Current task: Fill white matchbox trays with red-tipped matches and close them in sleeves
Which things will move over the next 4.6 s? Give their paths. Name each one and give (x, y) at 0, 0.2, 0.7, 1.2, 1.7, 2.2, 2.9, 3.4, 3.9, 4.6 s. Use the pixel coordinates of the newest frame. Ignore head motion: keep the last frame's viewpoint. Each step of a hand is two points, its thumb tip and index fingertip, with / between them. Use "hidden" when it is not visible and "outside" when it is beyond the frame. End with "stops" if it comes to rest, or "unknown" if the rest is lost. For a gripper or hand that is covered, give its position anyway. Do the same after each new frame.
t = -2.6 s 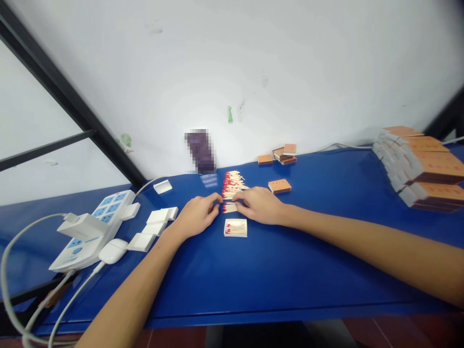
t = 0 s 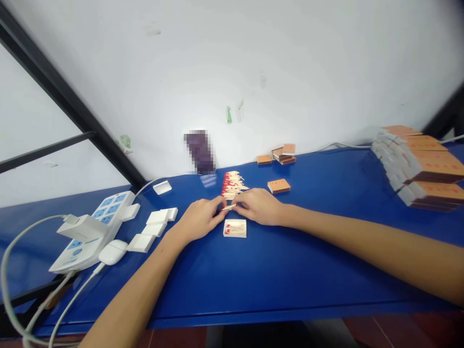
white matchbox tray with matches: (235, 228) (235, 228) (235, 228) (235, 228) (235, 228) (235, 228) (236, 224) (238, 225) (238, 223) (238, 219)
small bunch of red-tipped matches: (230, 207) (230, 206) (230, 206) (230, 207) (230, 208) (233, 219) (235, 221) (235, 218) (236, 220) (238, 216)
left hand: (228, 210)/(224, 210) (227, 209)/(224, 211) (228, 210)/(223, 213) (226, 211)/(224, 212) (225, 212)/(224, 214) (231, 222)/(224, 230) (235, 236)/(225, 223) (238, 237)/(227, 224) (237, 234)/(227, 222) (237, 229)/(226, 220)
right hand: (235, 207)/(235, 209) (233, 207)/(236, 208) (235, 209)/(236, 206) (233, 209)/(237, 208) (234, 211)/(236, 208) (240, 224)/(248, 227) (242, 220)/(240, 219) (243, 219)/(239, 218) (246, 219)/(246, 222) (247, 219)/(241, 222)

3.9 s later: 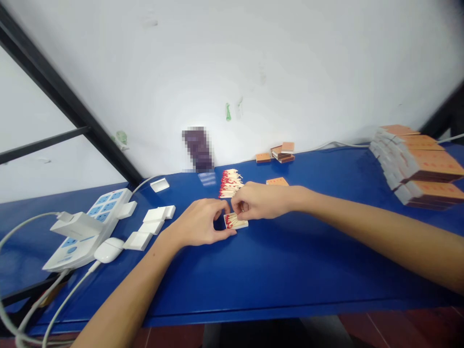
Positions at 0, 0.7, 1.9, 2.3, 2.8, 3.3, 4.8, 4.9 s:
left hand: (235, 232)/(226, 220) (235, 227)/(224, 218) (236, 226)/(226, 215) (236, 226)/(225, 216) (236, 227)/(225, 217) (237, 233)/(228, 219) (217, 203)/(222, 198) (217, 202)/(222, 196)
right hand: (244, 217)/(244, 220) (245, 217)/(239, 220) (245, 216)/(245, 219) (246, 217)/(244, 217) (243, 218)/(243, 217) (239, 215)/(242, 212) (238, 200)/(229, 196) (238, 200)/(229, 198)

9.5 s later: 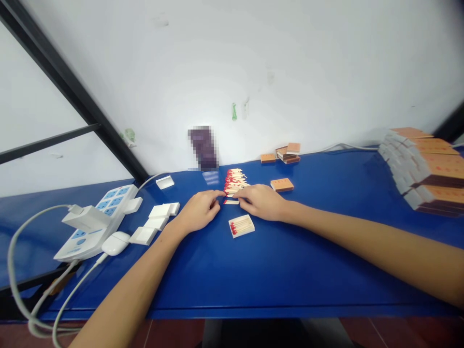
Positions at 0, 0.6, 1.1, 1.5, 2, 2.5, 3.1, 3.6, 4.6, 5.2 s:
left hand: (217, 204)/(227, 195) (219, 203)/(227, 197) (219, 204)/(230, 194) (219, 204)/(230, 193) (218, 205)/(228, 199) (218, 205)/(227, 203) (218, 202)/(227, 191) (219, 204)/(228, 196) (223, 204)/(229, 200) (229, 206)/(225, 206)

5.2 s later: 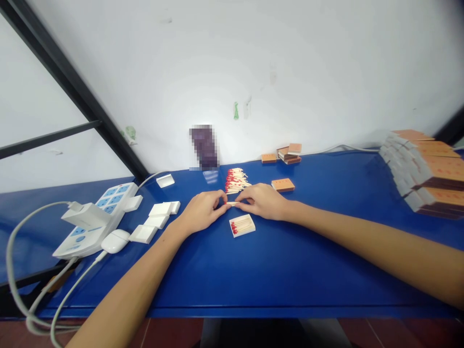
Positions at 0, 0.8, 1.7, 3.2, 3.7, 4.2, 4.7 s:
small bunch of red-tipped matches: (233, 204) (233, 204) (234, 203) (239, 221) stops
left hand: (229, 205)/(225, 205) (230, 205)/(226, 207) (231, 208)/(226, 208) (240, 239)/(231, 221) (240, 235)/(231, 222) stops
right hand: (237, 205)/(236, 205) (237, 205)/(241, 209) (239, 205)/(242, 205) (249, 225)/(251, 224) (245, 224)/(248, 223) (247, 225)/(251, 225) (248, 222)/(251, 226)

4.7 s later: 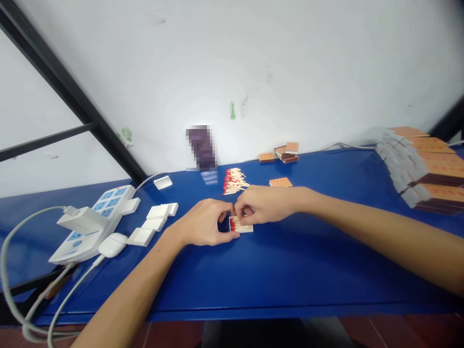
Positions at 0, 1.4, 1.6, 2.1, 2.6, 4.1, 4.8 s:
left hand: (239, 236)/(227, 224) (221, 198)/(225, 193) (220, 197)/(224, 195) (221, 198)/(225, 197) (221, 198)/(225, 198) (220, 201)/(224, 198) (224, 209)/(227, 200)
right hand: (246, 223)/(249, 227) (246, 192)/(241, 183) (244, 193)/(240, 179) (247, 188)/(242, 181) (247, 186)/(241, 184) (240, 201)/(231, 200) (241, 200)/(232, 200)

